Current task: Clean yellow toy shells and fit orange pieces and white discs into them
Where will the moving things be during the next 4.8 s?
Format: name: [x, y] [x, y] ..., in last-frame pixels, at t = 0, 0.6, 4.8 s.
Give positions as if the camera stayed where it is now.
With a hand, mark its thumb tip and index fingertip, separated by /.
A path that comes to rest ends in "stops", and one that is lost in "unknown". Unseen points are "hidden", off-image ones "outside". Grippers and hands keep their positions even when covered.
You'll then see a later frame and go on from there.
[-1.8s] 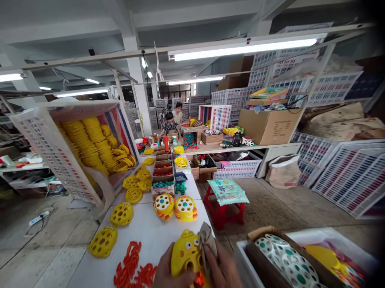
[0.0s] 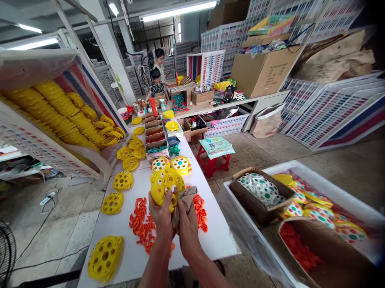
grey-beige cleaning cloth: [190, 192] [192, 189] [160, 198]
yellow toy shell with holes: [167, 187] [170, 191] [147, 219]
left hand: [173, 193]/[163, 190] [166, 185]/[162, 178] [150, 229]/[151, 215]

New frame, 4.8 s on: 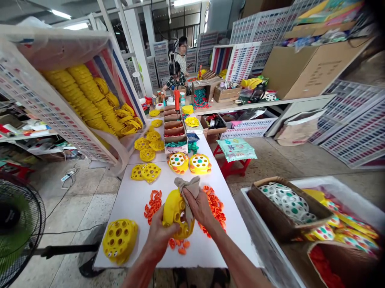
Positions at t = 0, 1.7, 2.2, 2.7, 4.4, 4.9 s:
grey-beige cleaning cloth: [189, 194] [199, 184] [192, 192] [198, 186] [184, 210] [189, 203]
yellow toy shell with holes: [176, 214] hidden hidden [172, 207] [165, 181] [170, 175]
right hand: [183, 192]/[177, 190] [189, 189]/[187, 184] [186, 193]/[184, 185] [197, 175]/[191, 175] [188, 202]/[180, 199] [182, 200]/[182, 188]

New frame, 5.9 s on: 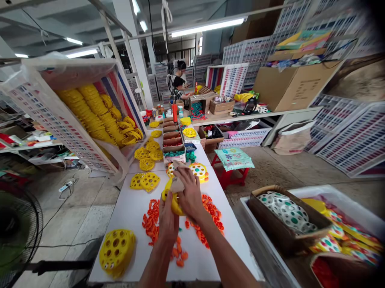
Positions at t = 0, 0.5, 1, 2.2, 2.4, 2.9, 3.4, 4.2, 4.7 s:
grey-beige cleaning cloth: [179, 179] [207, 219] [218, 261] hidden hidden [176, 189] [175, 195] [189, 188] [199, 189]
yellow toy shell with holes: [172, 197] [168, 206] [115, 239] stops
yellow toy shell with holes: [150, 182] [150, 182] [150, 182] [150, 182] [146, 177] [153, 175] [162, 181] [186, 196] [191, 195]
left hand: [172, 195]/[171, 189] [149, 202]/[157, 198] [106, 224]/[107, 227] [146, 186]/[145, 186] [148, 182]/[147, 182] [166, 192]/[164, 182] [180, 204]/[178, 198] [188, 208]/[184, 200] [187, 208]/[182, 199]
right hand: [179, 192]/[173, 176] [203, 197]/[201, 203] [212, 243]/[211, 249] unknown

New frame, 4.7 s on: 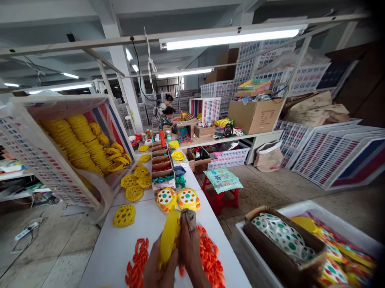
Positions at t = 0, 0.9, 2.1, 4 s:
grey-beige cleaning cloth: [188, 220] [197, 234] [195, 225] [161, 250]
yellow toy shell with holes: [170, 238] [163, 247] [167, 246] [147, 224]
left hand: [175, 248]/[169, 237] [167, 251]/[163, 237] [166, 250]/[167, 230] [145, 225]/[147, 216]
right hand: [181, 215]/[176, 220] [178, 228]/[176, 228] [182, 226]/[178, 226] [162, 262]/[156, 236]

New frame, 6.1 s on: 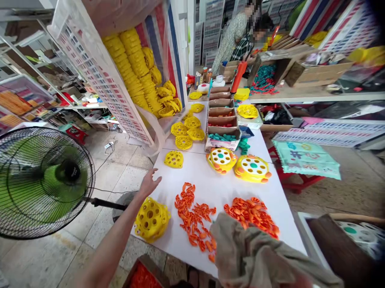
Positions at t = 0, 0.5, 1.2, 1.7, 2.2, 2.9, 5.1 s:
grey-beige cleaning cloth: hidden hidden [236, 182] [278, 194] [292, 219] [353, 218] [298, 192]
yellow toy shell with holes: [174, 159] [185, 166] [215, 184] [237, 213] [273, 263] [321, 259] [272, 198]

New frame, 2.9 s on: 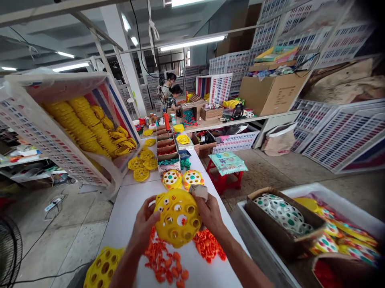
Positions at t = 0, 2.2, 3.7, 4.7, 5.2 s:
grey-beige cleaning cloth: [199, 193] [184, 189] hidden [135, 186] [134, 188]
yellow toy shell with holes: [177, 217] [172, 197] hidden [132, 277] hidden
left hand: [164, 208]/[162, 196] [171, 199]/[171, 190] unknown
right hand: [192, 194]/[190, 201] [184, 195]/[178, 181] unknown

